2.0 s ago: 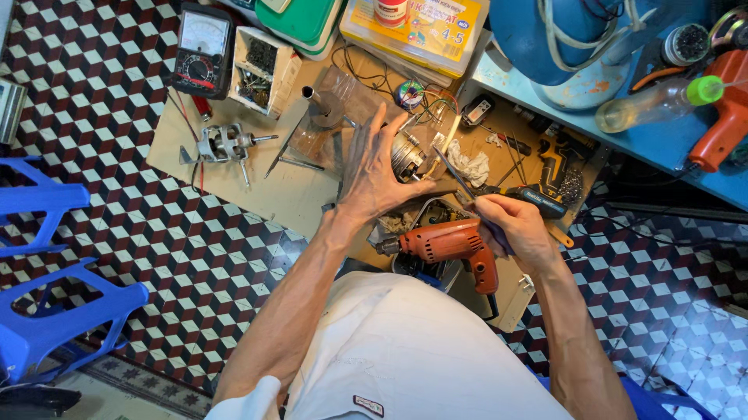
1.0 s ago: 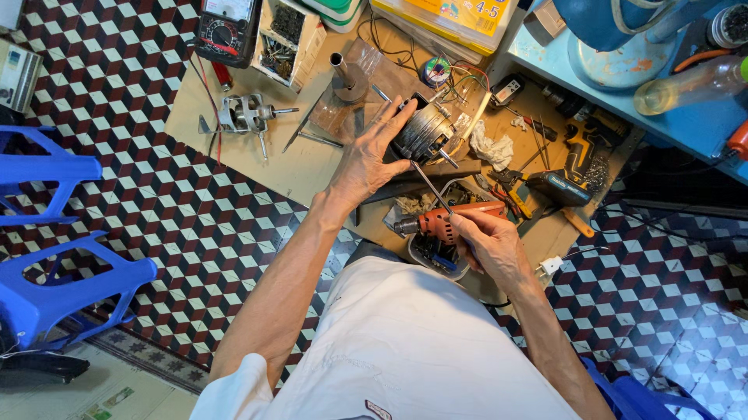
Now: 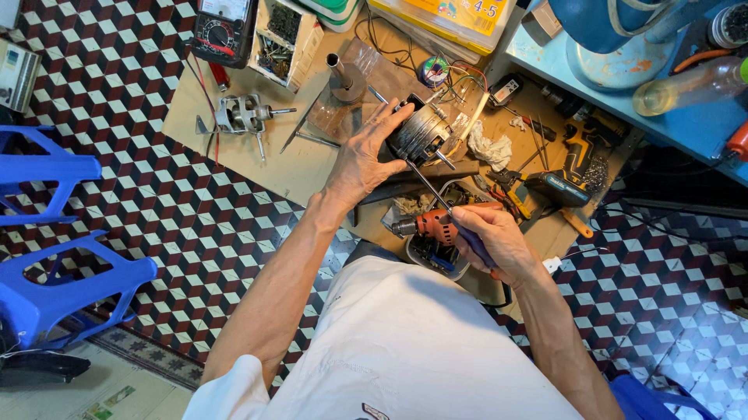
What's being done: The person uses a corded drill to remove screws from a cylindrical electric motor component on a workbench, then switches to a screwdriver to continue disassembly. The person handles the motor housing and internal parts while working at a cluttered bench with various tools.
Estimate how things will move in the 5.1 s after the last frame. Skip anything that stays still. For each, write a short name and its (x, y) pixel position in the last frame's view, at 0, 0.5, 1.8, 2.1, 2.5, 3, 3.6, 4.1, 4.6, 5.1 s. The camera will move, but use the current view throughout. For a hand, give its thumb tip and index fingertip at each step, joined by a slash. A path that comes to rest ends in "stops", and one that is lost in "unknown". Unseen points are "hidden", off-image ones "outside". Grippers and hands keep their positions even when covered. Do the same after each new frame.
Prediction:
cylindrical metal electric motor: (421, 133) (419, 134) (422, 134) (418, 134) (418, 133) (417, 131) (416, 133) (415, 132) (415, 136) (401, 144)
screwdriver with purple-blue handle: (451, 213) (446, 209) (481, 189) (469, 182) (468, 182) (468, 182) (473, 175) (472, 175) (475, 179) (473, 193)
left hand: (409, 171)/(411, 106) (401, 169)/(408, 108) (443, 168)/(420, 102) (435, 151)/(423, 102) unknown
right hand: (460, 211)/(445, 218) (452, 215)/(440, 219) (486, 196)/(474, 197) (474, 189)/(468, 187) (473, 191)/(467, 188) (473, 191)/(466, 190) (470, 190)/(483, 177) (469, 189)/(479, 178) (473, 187)/(470, 182) (477, 202)/(475, 196)

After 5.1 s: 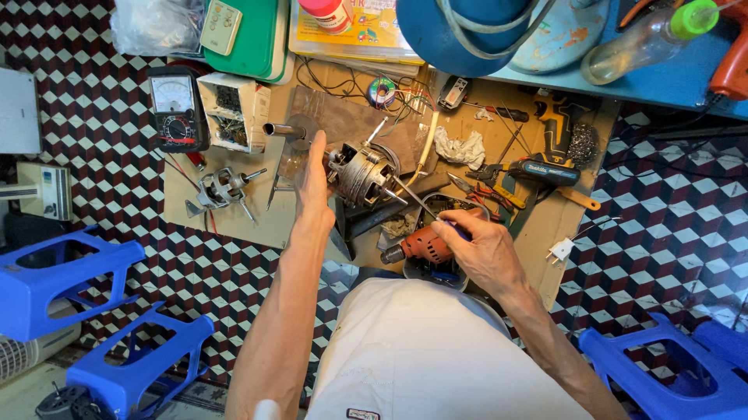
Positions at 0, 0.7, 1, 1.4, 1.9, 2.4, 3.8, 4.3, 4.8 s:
left hand: (316, 140)/(320, 143) (391, 180)/(336, 132) (379, 187)/(322, 132) (377, 188)/(327, 140) (377, 190)/(325, 141) (377, 190)/(326, 143) (384, 206)/(331, 149) stops
right hand: (438, 227)/(441, 215) (445, 223)/(448, 213) (451, 229)/(447, 219) (441, 232)/(440, 220) (440, 229)/(435, 220) (437, 227)/(433, 220) (441, 231)/(436, 221) (445, 230)/(431, 233) (442, 226)/(427, 238)

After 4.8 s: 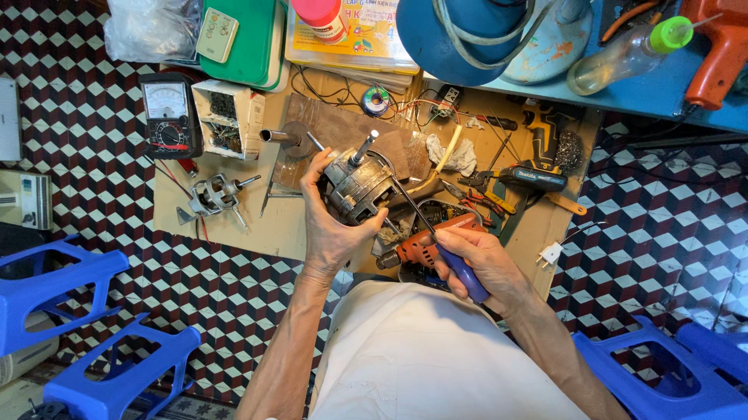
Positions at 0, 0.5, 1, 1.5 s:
cylindrical metal electric motor: (356, 184) (317, 195) (346, 202) (359, 213)
screwdriver with purple-blue handle: (435, 234) (486, 196) (473, 174) (473, 174)
left hand: (386, 213)/(334, 159) (284, 192)/(311, 173) (311, 196)/(364, 192) (333, 205)/(380, 204)
right hand: (444, 232)/(428, 244) (479, 190)/(484, 188) (425, 221)/(427, 207) (428, 219)/(430, 220)

